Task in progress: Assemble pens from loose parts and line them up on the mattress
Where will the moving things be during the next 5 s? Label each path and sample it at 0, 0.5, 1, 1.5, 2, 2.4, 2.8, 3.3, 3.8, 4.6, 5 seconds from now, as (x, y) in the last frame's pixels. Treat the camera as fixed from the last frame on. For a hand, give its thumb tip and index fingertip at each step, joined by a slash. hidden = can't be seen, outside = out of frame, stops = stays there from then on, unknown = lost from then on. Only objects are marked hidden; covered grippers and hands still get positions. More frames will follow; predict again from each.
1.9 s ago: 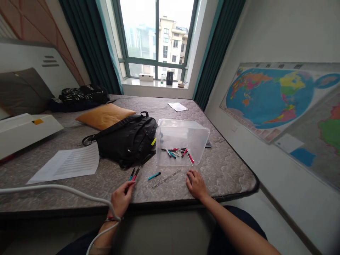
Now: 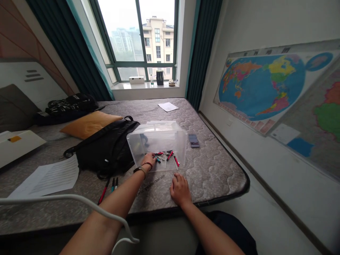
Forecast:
teal pen barrel with black grip: hidden hidden hidden hidden (137, 183) (136, 188) (124, 196) (124, 194) (130, 189) (133, 191) (133, 193)
left hand: (157, 158)/(155, 157) (155, 162)/(154, 163) (155, 157)/(156, 156) (159, 158)/(160, 159) (138, 184)/(139, 180) (135, 191)/(135, 190) (127, 196)/(126, 195) (121, 195)/(121, 194) (126, 192)/(125, 192) (128, 192)/(131, 189) (130, 192)/(133, 189)
right hand: (173, 185)/(171, 181) (173, 185)/(171, 181) (173, 185)/(172, 181) (173, 185)/(172, 181) (173, 185)/(172, 181) (173, 185)/(172, 181) (173, 185)/(171, 182) (159, 161)/(159, 160) (158, 159)/(159, 158) (168, 152)/(168, 150) (168, 153)/(167, 153)

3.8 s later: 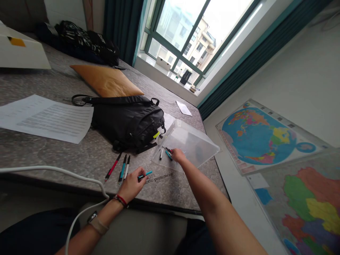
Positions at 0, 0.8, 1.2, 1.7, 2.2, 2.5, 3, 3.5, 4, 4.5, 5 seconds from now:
left hand: (146, 177)/(144, 177) (148, 178)/(148, 176) stops
right hand: (171, 156)/(171, 155) (182, 154)/(181, 152) (181, 155)/(179, 154) (182, 155)/(181, 153) (179, 156)/(177, 153) (179, 156)/(177, 154) (177, 153)/(178, 153) unknown

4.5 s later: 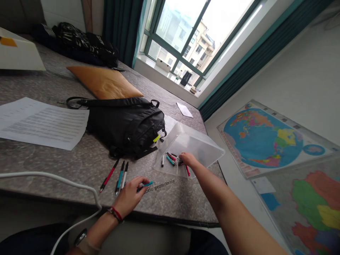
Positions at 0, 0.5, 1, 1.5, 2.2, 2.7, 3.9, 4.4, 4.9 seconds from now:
teal pen barrel with black grip: (146, 186) (147, 185) (147, 185) (147, 185) (148, 184) (155, 185) (158, 195) (159, 197) (159, 193)
left hand: (148, 185)/(150, 184) (148, 186)/(151, 185) (148, 186)/(151, 185) (148, 186)/(150, 185) (151, 186)/(152, 183) (156, 189)/(155, 181) (158, 196)/(159, 192) (160, 199)/(160, 194) (158, 196)/(159, 192)
right hand: (183, 160)/(181, 160) (183, 159)/(182, 159) (182, 159)/(182, 158) (183, 159)/(183, 159) (180, 158)/(181, 159) (162, 182)/(163, 181) (162, 192)/(163, 190) (164, 194)/(165, 193) (163, 193)/(162, 190)

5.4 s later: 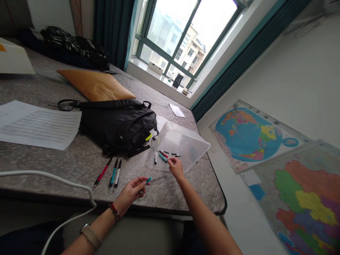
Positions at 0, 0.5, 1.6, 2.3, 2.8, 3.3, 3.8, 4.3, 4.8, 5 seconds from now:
left hand: (147, 183)/(148, 180) (145, 177)/(146, 176) (146, 180)/(147, 179) (145, 184)/(145, 179) (148, 186)/(148, 179) (148, 187)/(147, 180) (148, 187)/(148, 180) (149, 190)/(148, 183) (147, 187)/(147, 181) (147, 188)/(147, 182)
right hand: (168, 160)/(168, 161) (169, 156)/(169, 155) (151, 174)/(150, 172) (171, 172)/(170, 167) unknown

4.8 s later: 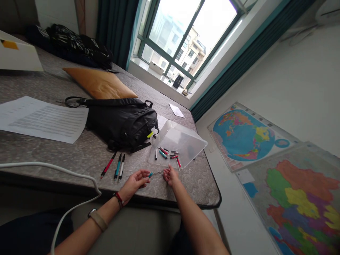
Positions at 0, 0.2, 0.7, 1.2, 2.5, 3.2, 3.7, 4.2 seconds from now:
teal pen barrel with black grip: (149, 176) (149, 176) (149, 176) (146, 173) (141, 172) (149, 174) (146, 177) (146, 176)
left hand: (150, 178)/(149, 173) (150, 178)/(149, 174) (150, 178)/(149, 174) (147, 174)/(145, 171) (141, 171)/(141, 168) (149, 174)/(149, 171) stops
right hand: (170, 165)/(167, 168) (167, 163)/(166, 165) (165, 162)/(165, 165) (160, 162)/(158, 165) (162, 164)/(161, 167) (154, 167)/(150, 169) (152, 169)/(148, 171) (157, 165)/(150, 168)

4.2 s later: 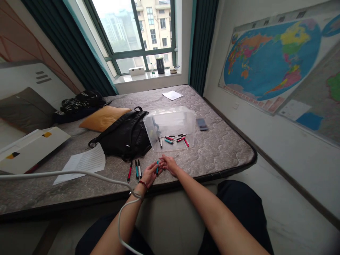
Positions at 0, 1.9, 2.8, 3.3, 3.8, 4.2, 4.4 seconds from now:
thin white ink refill: hidden hidden (152, 153) (152, 156) (152, 158) (156, 161) (157, 159)
right hand: (162, 155)/(159, 160) (171, 137)/(172, 137) (154, 150)/(157, 149) (153, 150)/(156, 150) (153, 152)/(156, 153) (154, 158)/(158, 159) (163, 159)/(162, 162)

